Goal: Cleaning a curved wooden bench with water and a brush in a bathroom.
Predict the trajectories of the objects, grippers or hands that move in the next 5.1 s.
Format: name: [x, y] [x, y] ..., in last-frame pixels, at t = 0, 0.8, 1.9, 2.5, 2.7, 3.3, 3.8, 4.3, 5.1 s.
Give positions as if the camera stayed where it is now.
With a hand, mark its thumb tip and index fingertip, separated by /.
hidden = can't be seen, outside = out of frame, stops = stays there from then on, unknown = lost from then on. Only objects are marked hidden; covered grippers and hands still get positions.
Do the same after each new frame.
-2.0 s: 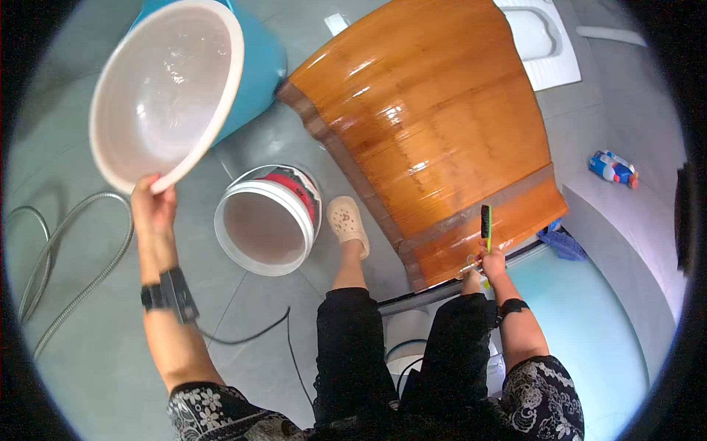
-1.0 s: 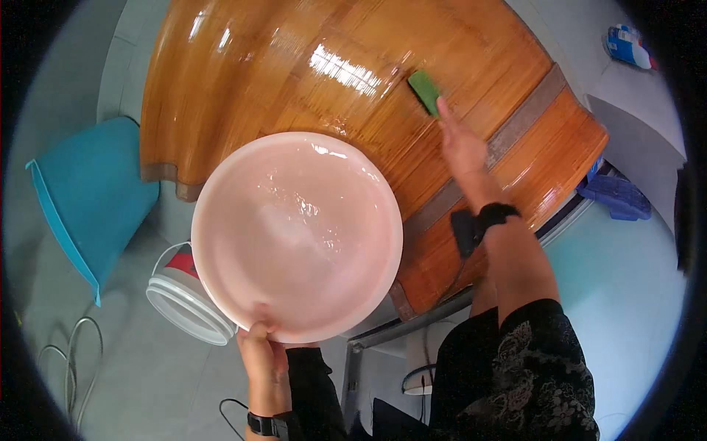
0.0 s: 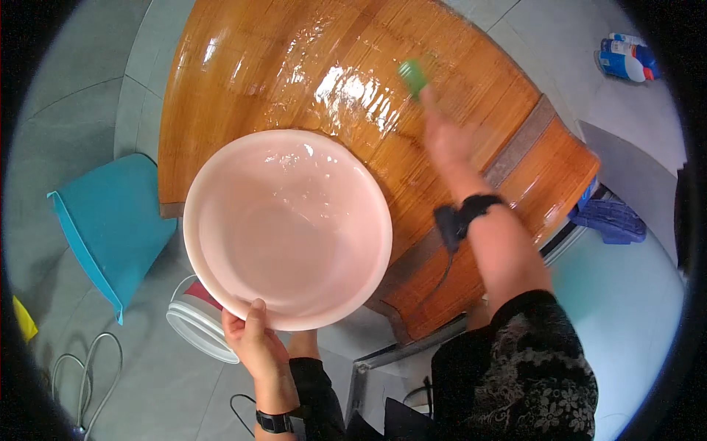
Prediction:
pale pink plastic basin: [287, 229] [267, 214] [281, 202] [231, 236] [224, 255] [191, 268] [198, 265] [226, 269] [252, 277]
green scrub brush: [418, 84] [359, 31] [465, 90] [424, 111] [357, 205] [296, 177] [299, 176] [344, 230] [436, 219]
left hand: [252, 305]/[242, 291] [235, 292]/[231, 283] [249, 290]/[247, 290] [212, 307]/[210, 305] [209, 319]/[205, 315] [197, 338]/[194, 337] [201, 348]/[195, 344] [219, 339]/[217, 336] [257, 341]/[257, 339]
right hand: [427, 139]/[415, 105] [398, 29]/[410, 50] [462, 136]/[463, 106] [411, 184]/[399, 158] [393, 210]/[377, 193] [325, 198]/[325, 185] [316, 206]/[322, 204] [372, 236]/[356, 222] [428, 251]/[421, 236]

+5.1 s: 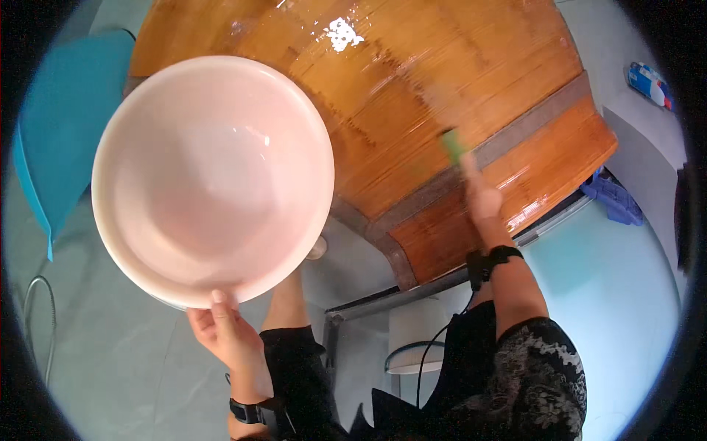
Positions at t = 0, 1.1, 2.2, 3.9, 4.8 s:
pale pink plastic basin: [213, 181] [254, 152] [277, 113] [319, 250] [260, 136]
green scrub brush: [456, 151] [556, 82] outside outside outside
left hand: [213, 294]/[214, 291] [246, 288]/[238, 282] [231, 261]/[219, 250] [282, 280]/[279, 280] [193, 238]/[184, 221]
right hand: [440, 187]/[435, 168] [526, 103]/[539, 79] outside [410, 39]/[411, 42] outside

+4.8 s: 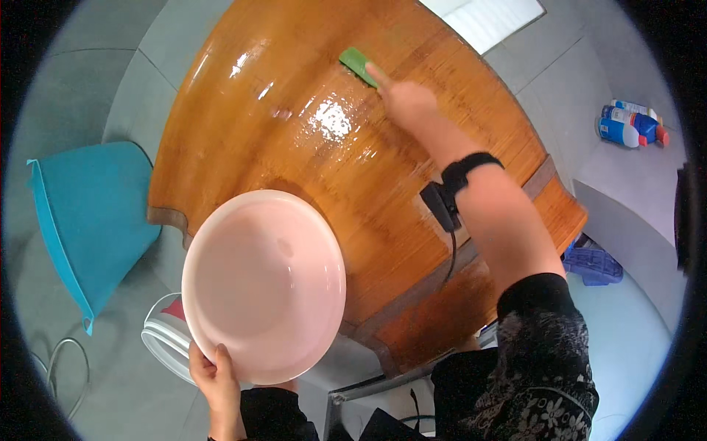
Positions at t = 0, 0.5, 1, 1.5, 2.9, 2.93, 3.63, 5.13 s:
pale pink plastic basin: [264, 287] [266, 287] [273, 290] [167, 338] [158, 370] stops
green scrub brush: [362, 69] [511, 101] [408, 220] [359, 235] [523, 294] [522, 293] [472, 258] [518, 324]
curved wooden bench: [359, 165] [359, 165] [359, 165] [359, 165] [383, 202] [381, 200] [353, 187] [384, 228]
left hand: [220, 350]/[212, 336] [221, 345]/[218, 341] [227, 346]/[222, 339] [156, 416]/[148, 400] [408, 305]/[398, 294] [408, 306]/[399, 295] [296, 232]/[284, 209] [196, 137]/[190, 133]
right hand: [403, 80]/[411, 86] [481, 122]/[491, 110] [443, 226]/[437, 204] [408, 250]/[399, 231] [498, 301]/[501, 298] [498, 300]/[501, 298] [457, 271]/[463, 275] [495, 337]/[502, 335]

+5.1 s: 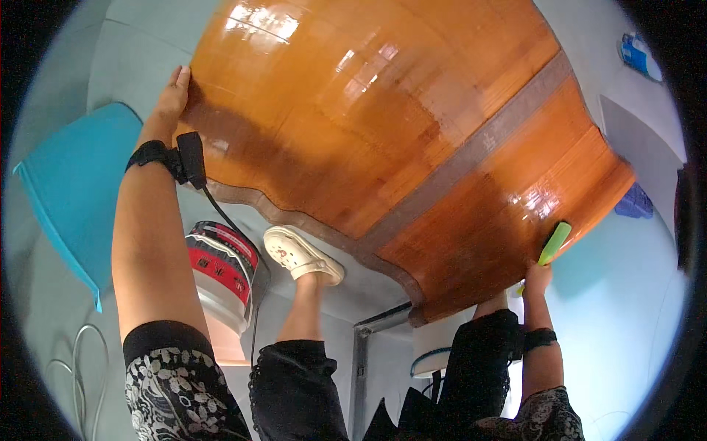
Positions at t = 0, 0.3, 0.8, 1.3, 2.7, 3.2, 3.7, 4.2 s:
pale pink plastic basin: [226, 346] [226, 346] [226, 346] [226, 346] [181, 342] [76, 331] [59, 220] [74, 206]
green scrub brush: [551, 248] [556, 246] [554, 238] [538, 237] [515, 243] [511, 253] [497, 269] [475, 263]
curved wooden bench: [403, 143] [413, 140] [422, 134] [407, 130] [405, 95] stops
left hand: [186, 67]/[181, 70] [206, 72]/[211, 80] [244, 117]/[230, 108] [233, 182]/[217, 130] [231, 374]/[234, 366] [128, 380]/[122, 368] [70, 265]/[65, 266] [88, 251]/[95, 250]
right hand: [528, 260]/[536, 260] [535, 259]/[542, 256] [539, 255]/[541, 257] [524, 256]/[527, 261] [512, 274]/[521, 278] [509, 282]/[513, 290] [494, 296]/[499, 298] [475, 287]/[481, 287]

